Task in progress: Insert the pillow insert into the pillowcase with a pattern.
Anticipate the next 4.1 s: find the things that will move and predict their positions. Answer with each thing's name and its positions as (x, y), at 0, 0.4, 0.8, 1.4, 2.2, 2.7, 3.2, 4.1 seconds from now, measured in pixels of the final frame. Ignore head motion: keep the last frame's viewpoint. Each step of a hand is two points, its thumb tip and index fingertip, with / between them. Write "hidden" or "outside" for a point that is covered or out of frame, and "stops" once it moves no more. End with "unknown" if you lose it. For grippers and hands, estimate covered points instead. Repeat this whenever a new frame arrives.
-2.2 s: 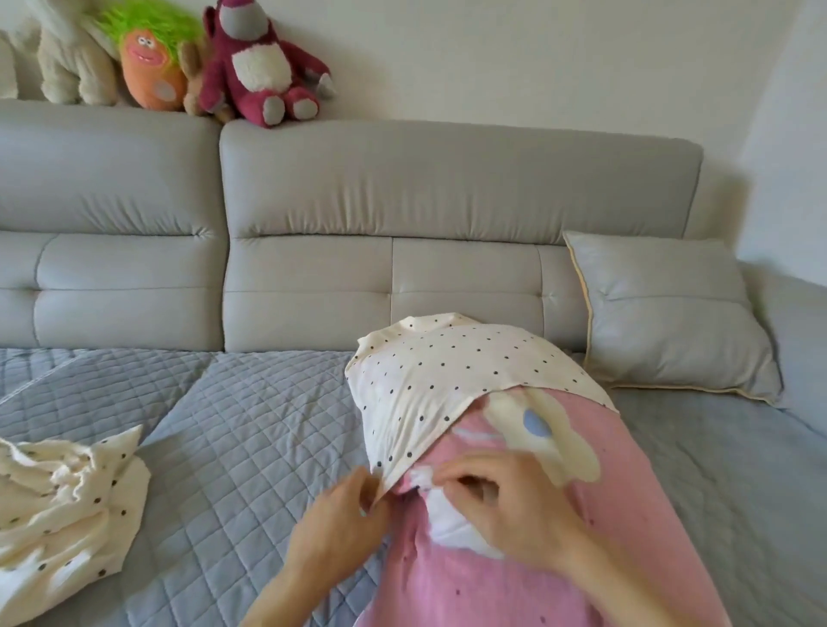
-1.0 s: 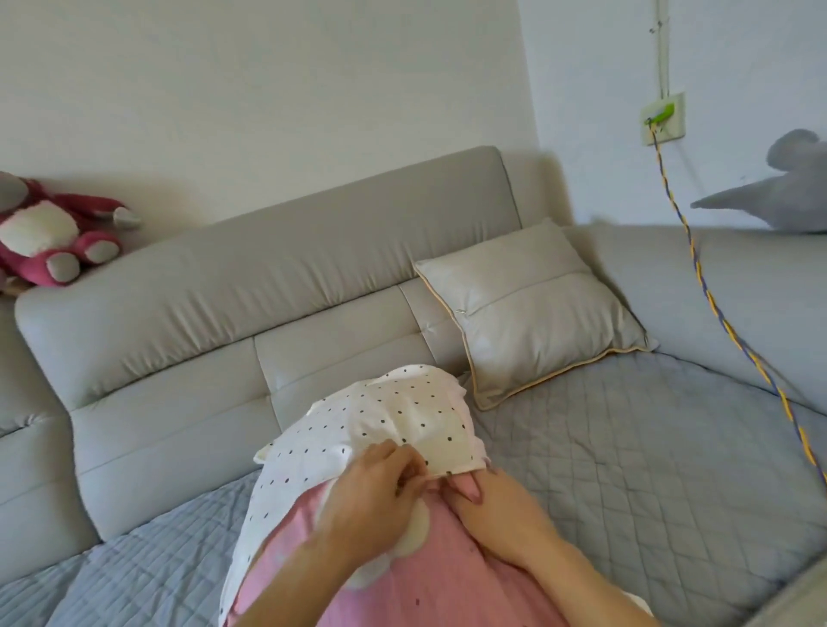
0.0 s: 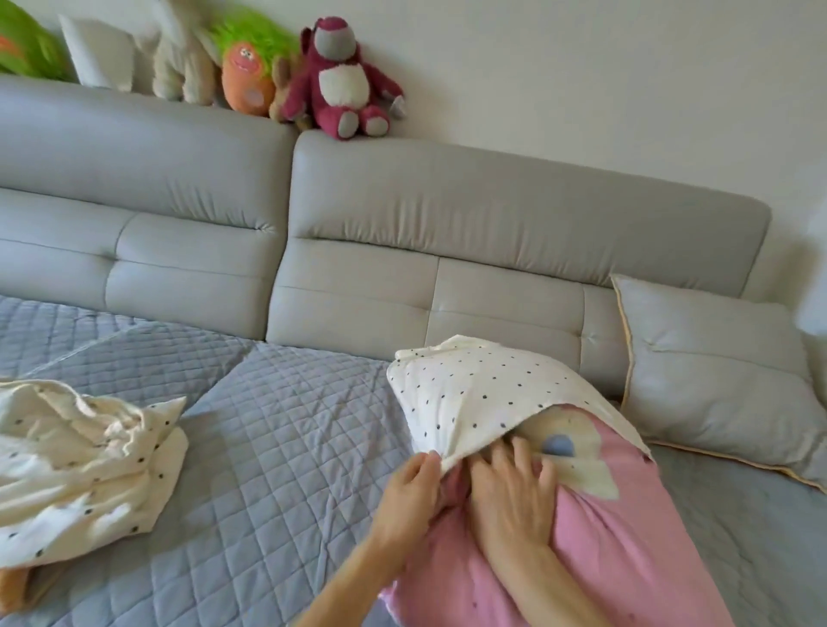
pink floral pillow insert: (562, 524) (572, 559) (573, 536) (583, 514) (547, 543) (551, 525) (597, 518) (610, 551)
white polka-dot pillowcase: (485, 385) (485, 391) (495, 380) (539, 389) (548, 391) (517, 384) (489, 396) (527, 391)
left hand: (443, 455)/(439, 488) (422, 512)/(410, 514) (562, 435)/(580, 396) (660, 442)/(652, 451) (427, 435)/(407, 423) (396, 432)/(393, 442) (483, 485)/(473, 522) (652, 438)/(659, 431)
right hand: (476, 482)/(472, 471) (497, 530)/(481, 508) (658, 495)/(681, 499) (632, 489)/(631, 455) (627, 498)/(645, 478) (409, 552)/(427, 485) (480, 501)/(475, 474) (662, 518)/(664, 510)

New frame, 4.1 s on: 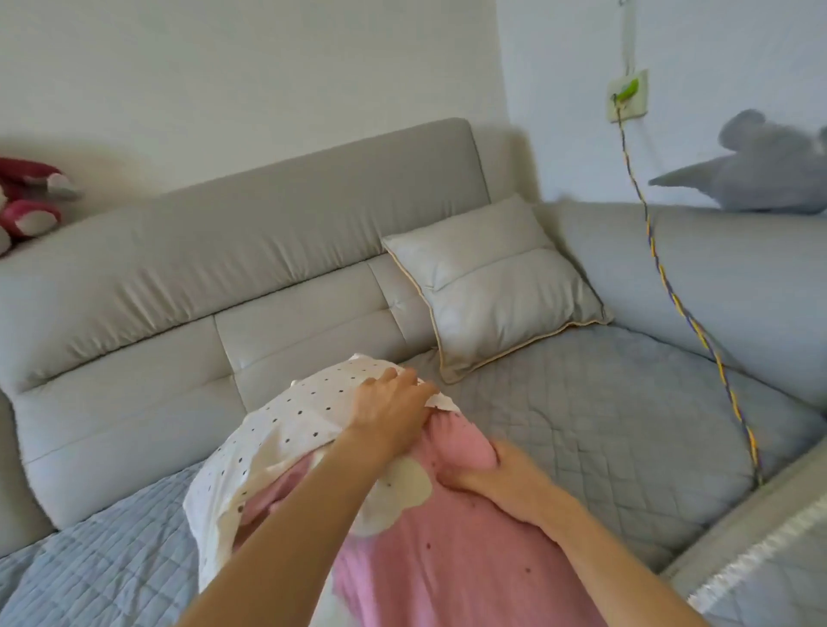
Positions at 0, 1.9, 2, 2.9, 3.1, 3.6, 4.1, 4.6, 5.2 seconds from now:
pink floral pillow insert: (426, 530) (386, 570) (422, 550) (425, 516) (436, 505) (400, 498) (403, 504) (376, 525) (417, 507)
white polka-dot pillowcase: (297, 427) (240, 491) (249, 479) (298, 407) (312, 410) (352, 396) (354, 382) (320, 411) (274, 456)
left hand: (426, 393)/(435, 379) (272, 590)/outside (270, 599)/(276, 625) (405, 396)/(390, 369) (458, 395)/(446, 380) (475, 399)/(478, 412) (349, 438)/(347, 406) (229, 537)/(242, 530) (279, 568)/(298, 570)

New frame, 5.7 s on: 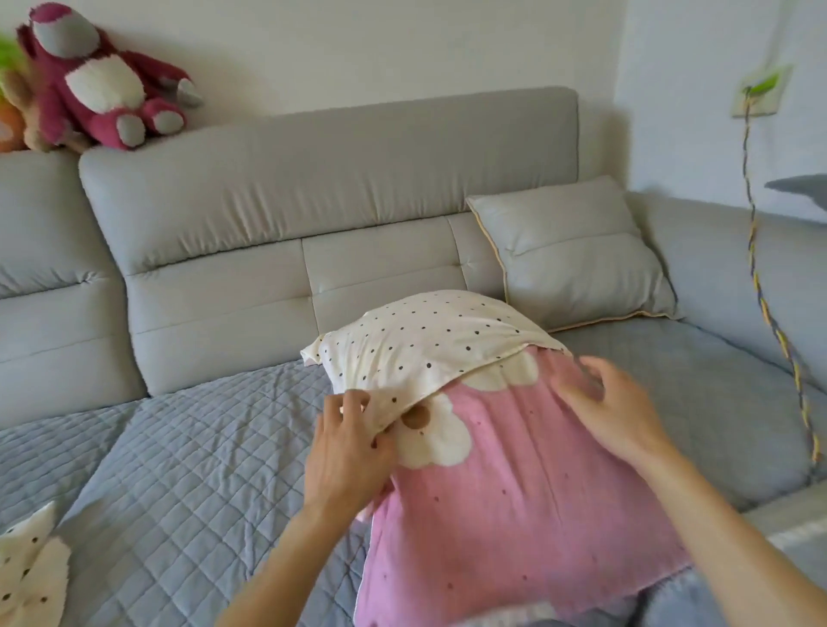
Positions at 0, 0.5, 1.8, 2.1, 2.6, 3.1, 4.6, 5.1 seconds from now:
pink floral pillow insert: (498, 459) (533, 436) (465, 470) (481, 452) (510, 389) (480, 452) (546, 461) (552, 532)
white polka-dot pillowcase: (420, 340) (434, 327) (422, 345) (406, 351) (388, 351) (426, 356) (479, 356) (470, 404)
left hand: (380, 425)/(372, 402) (547, 324)/(556, 319) (344, 453)/(353, 458) (341, 460)/(362, 472) (394, 443)/(417, 481) (363, 505)/(355, 497) (559, 481)/(500, 392) (464, 581)/(412, 558)
right hand: (549, 376)/(568, 365) (575, 403)/(570, 399) (517, 422)/(525, 386) (441, 621)/(385, 520) (408, 387)/(396, 366) (533, 519)/(515, 452) (633, 401)/(614, 372) (704, 485)/(728, 478)

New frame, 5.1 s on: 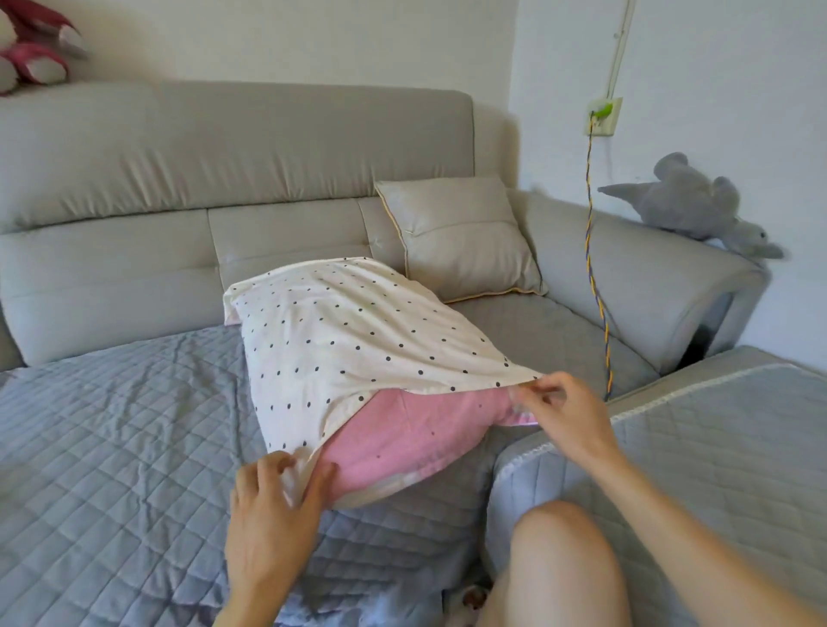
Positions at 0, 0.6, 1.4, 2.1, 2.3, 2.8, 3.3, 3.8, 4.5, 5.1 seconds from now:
pink floral pillow insert: (407, 433) (336, 279) (325, 229) (199, 303) (256, 457) (351, 513) (373, 435) (365, 253) hidden hidden
white polka-dot pillowcase: (349, 339) (325, 227) (322, 265) (193, 233) (222, 348) (255, 390) (266, 389) (310, 325) (358, 392) (298, 381)
left hand: (333, 469)/(295, 462) (91, 251)/(71, 272) (155, 122)/(198, 141) (62, 252)/(49, 269) (87, 464)/(60, 509) (298, 467)/(317, 393) (400, 298)/(423, 300) (465, 127)/(456, 161) (439, 519)/(447, 504) (167, 344)/(150, 360)
right hand: (516, 393)/(533, 389) (501, 227)/(502, 232) (329, 257)/(262, 200) (190, 344)/(163, 263) (338, 479)/(309, 370) (428, 425)/(437, 422) (432, 437)/(479, 393) (303, 285)/(315, 247) (540, 392)/(548, 406) (409, 303)/(420, 324)

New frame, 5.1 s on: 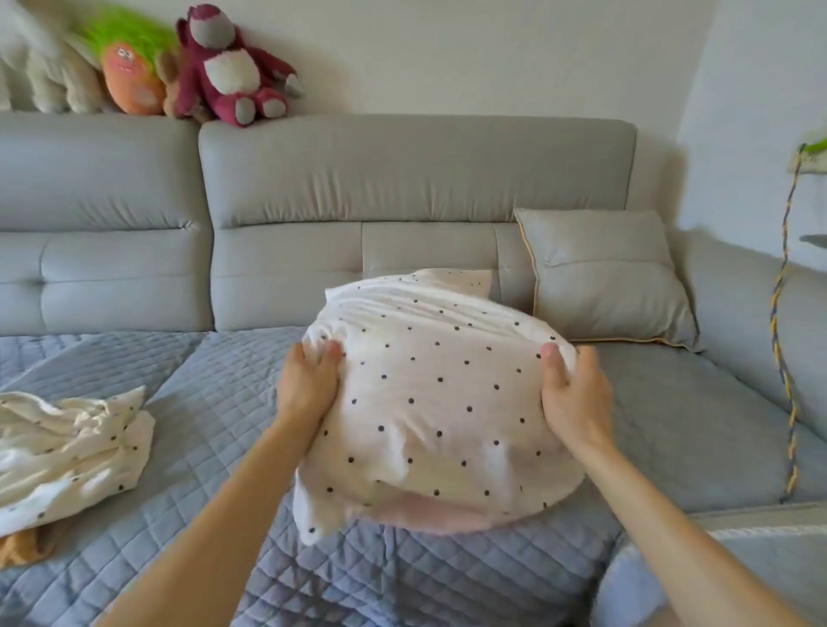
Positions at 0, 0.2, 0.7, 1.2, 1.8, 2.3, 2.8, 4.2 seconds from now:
white polka-dot pillowcase: (433, 394) (388, 457) (374, 459) (372, 450) (375, 465) (390, 410) (392, 353) (391, 406)
left hand: (333, 339)/(315, 348) (288, 420)/(275, 423) (237, 513)/(244, 534) (230, 524)/(224, 575) (178, 602)/(174, 612) (340, 341)/(311, 335) (326, 294)/(324, 302) (333, 330)/(310, 355)
right hand: (555, 340)/(562, 363) (515, 449)/(529, 479) (426, 434)/(439, 419) (348, 552)/(353, 539) (326, 547)/(330, 559) (414, 342)/(433, 326) (458, 288)/(456, 292) (438, 308)/(464, 307)

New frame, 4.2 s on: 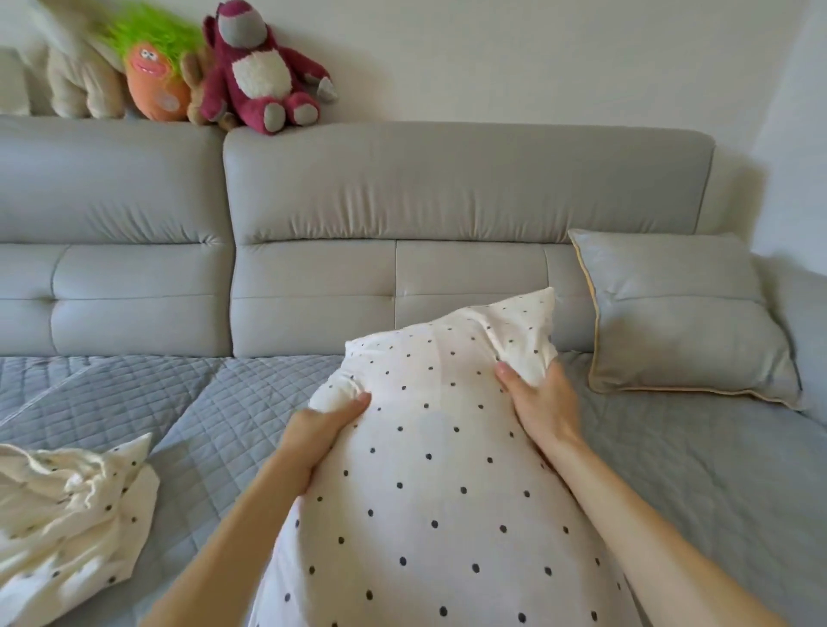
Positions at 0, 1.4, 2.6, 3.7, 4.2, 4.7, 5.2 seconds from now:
white polka-dot pillowcase: (446, 491) (431, 407) (431, 411) (429, 400) (450, 505) (444, 484) (437, 495)
left hand: (377, 393)/(345, 415) (363, 340)/(349, 355) (317, 326)/(317, 339) (420, 369)/(415, 341) (376, 476)/(321, 456) (346, 370)/(336, 359) outside
right hand: (503, 365)/(531, 360) (496, 331)/(496, 335) (509, 318)/(513, 336) (437, 351)/(430, 338) (521, 468)/(544, 437) (520, 363)/(538, 354) outside/(580, 546)

